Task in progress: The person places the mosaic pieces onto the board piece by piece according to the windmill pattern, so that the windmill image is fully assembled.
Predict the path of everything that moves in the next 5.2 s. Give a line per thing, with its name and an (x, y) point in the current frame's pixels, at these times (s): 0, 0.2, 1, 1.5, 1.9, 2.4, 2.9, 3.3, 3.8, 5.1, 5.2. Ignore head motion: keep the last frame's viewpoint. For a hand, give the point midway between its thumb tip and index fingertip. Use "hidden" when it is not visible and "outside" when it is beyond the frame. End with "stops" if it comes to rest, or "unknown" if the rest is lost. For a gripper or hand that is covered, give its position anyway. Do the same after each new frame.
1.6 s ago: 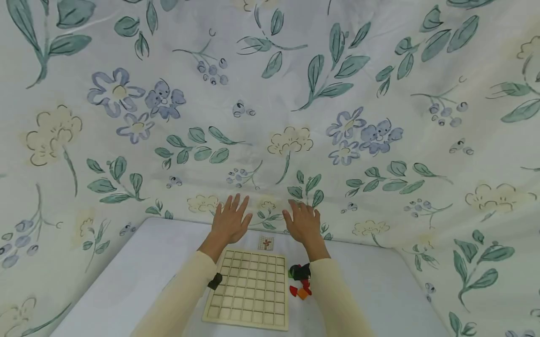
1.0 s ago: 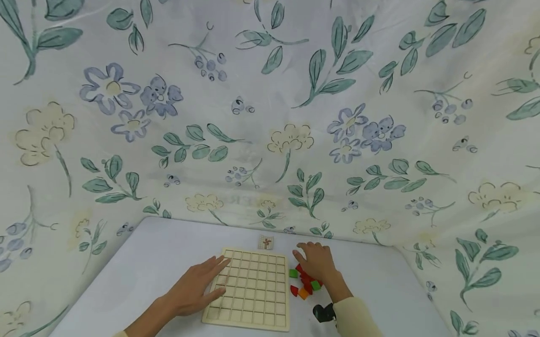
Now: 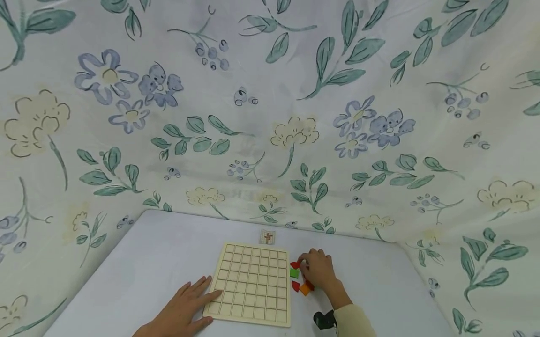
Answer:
red quarter-circle mosaic piece: (294, 265) (293, 266) (269, 258) (257, 258) stops
red quarter-circle mosaic piece: hidden hidden hidden (307, 269) (307, 269) (307, 269) (308, 269) (308, 269) (308, 270) (280, 254) (276, 253)
left hand: (212, 305) (212, 304) (212, 305) (213, 305) (213, 306) (213, 305) (213, 305) (209, 312) stops
right hand: (294, 265) (291, 265) (263, 255) (252, 256) (249, 260) (262, 260) (289, 265) (298, 271) (301, 271) (272, 256) (269, 256)

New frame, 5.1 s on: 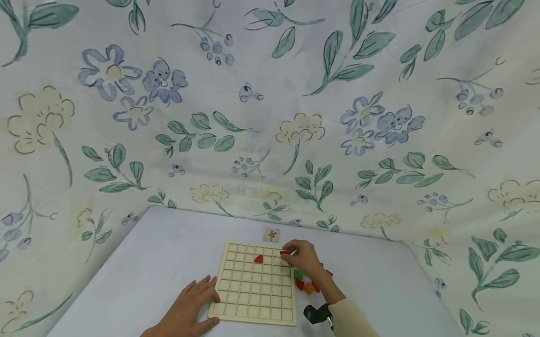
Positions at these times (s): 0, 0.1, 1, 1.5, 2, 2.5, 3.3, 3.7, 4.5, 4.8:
red quarter-circle mosaic piece: (284, 252) (281, 251) (263, 262) (259, 265) stops
red quarter-circle mosaic piece: (319, 266) (319, 266) (319, 266) (319, 266) (319, 266) (319, 266) (319, 266) (319, 266) (306, 264) (306, 263)
right hand: (276, 254) (273, 254) (258, 261) (256, 264) (253, 268) (262, 269) (299, 265) (313, 266) (305, 264) (302, 265)

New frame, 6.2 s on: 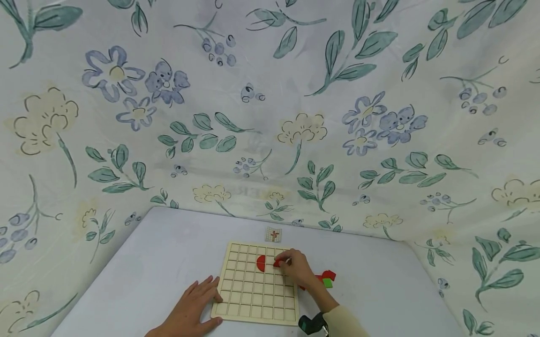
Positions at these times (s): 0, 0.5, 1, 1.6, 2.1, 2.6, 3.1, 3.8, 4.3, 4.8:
right hand: (272, 262) (267, 263) (264, 266) (264, 270) (272, 269) (291, 270) (306, 271) (314, 276) (314, 282) (316, 284)

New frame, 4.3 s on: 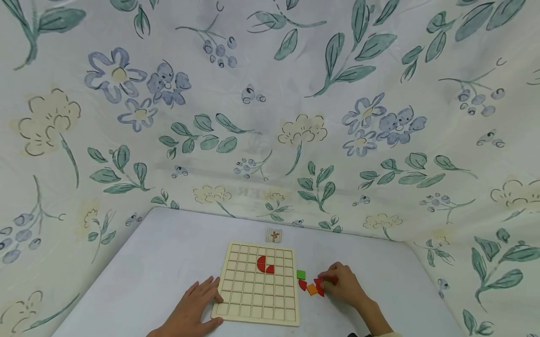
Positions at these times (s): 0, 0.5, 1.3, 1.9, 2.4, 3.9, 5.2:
red quarter-circle mosaic piece: (318, 282) (322, 284) (313, 271) (303, 263) (293, 263) (278, 270) (278, 270)
right hand: (314, 282) (317, 285) (306, 272) (297, 262) (287, 260) (283, 271) (324, 281)

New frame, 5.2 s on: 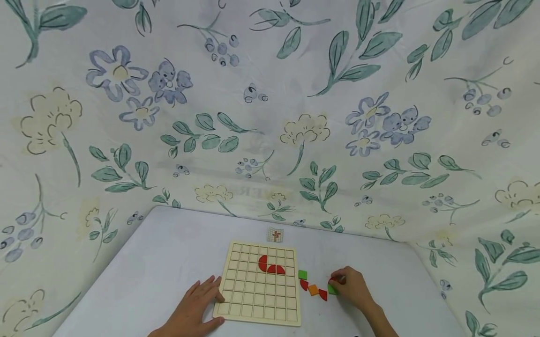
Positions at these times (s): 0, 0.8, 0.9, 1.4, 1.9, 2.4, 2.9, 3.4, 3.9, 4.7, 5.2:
red quarter-circle mosaic piece: (335, 278) (335, 274) (334, 270) (319, 258) (304, 262) (286, 269) (269, 277) (268, 274) (263, 277) stops
right hand: (325, 281) (326, 275) (325, 271) (312, 258) (299, 263) (277, 268) (264, 274) (262, 272) (259, 273) (257, 277) (256, 277)

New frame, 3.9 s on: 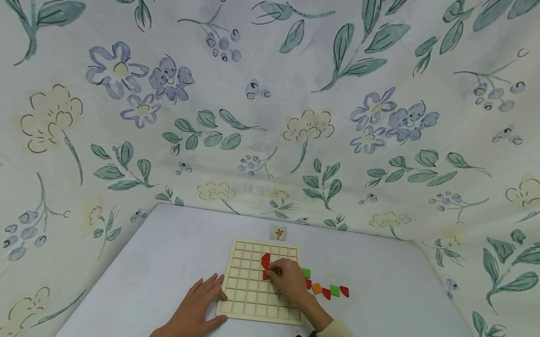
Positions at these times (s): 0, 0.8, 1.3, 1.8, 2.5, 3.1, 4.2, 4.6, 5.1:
right hand: (262, 271) (260, 276) (258, 275) (258, 274) (255, 276) (299, 268) (334, 292) (337, 295) (337, 296)

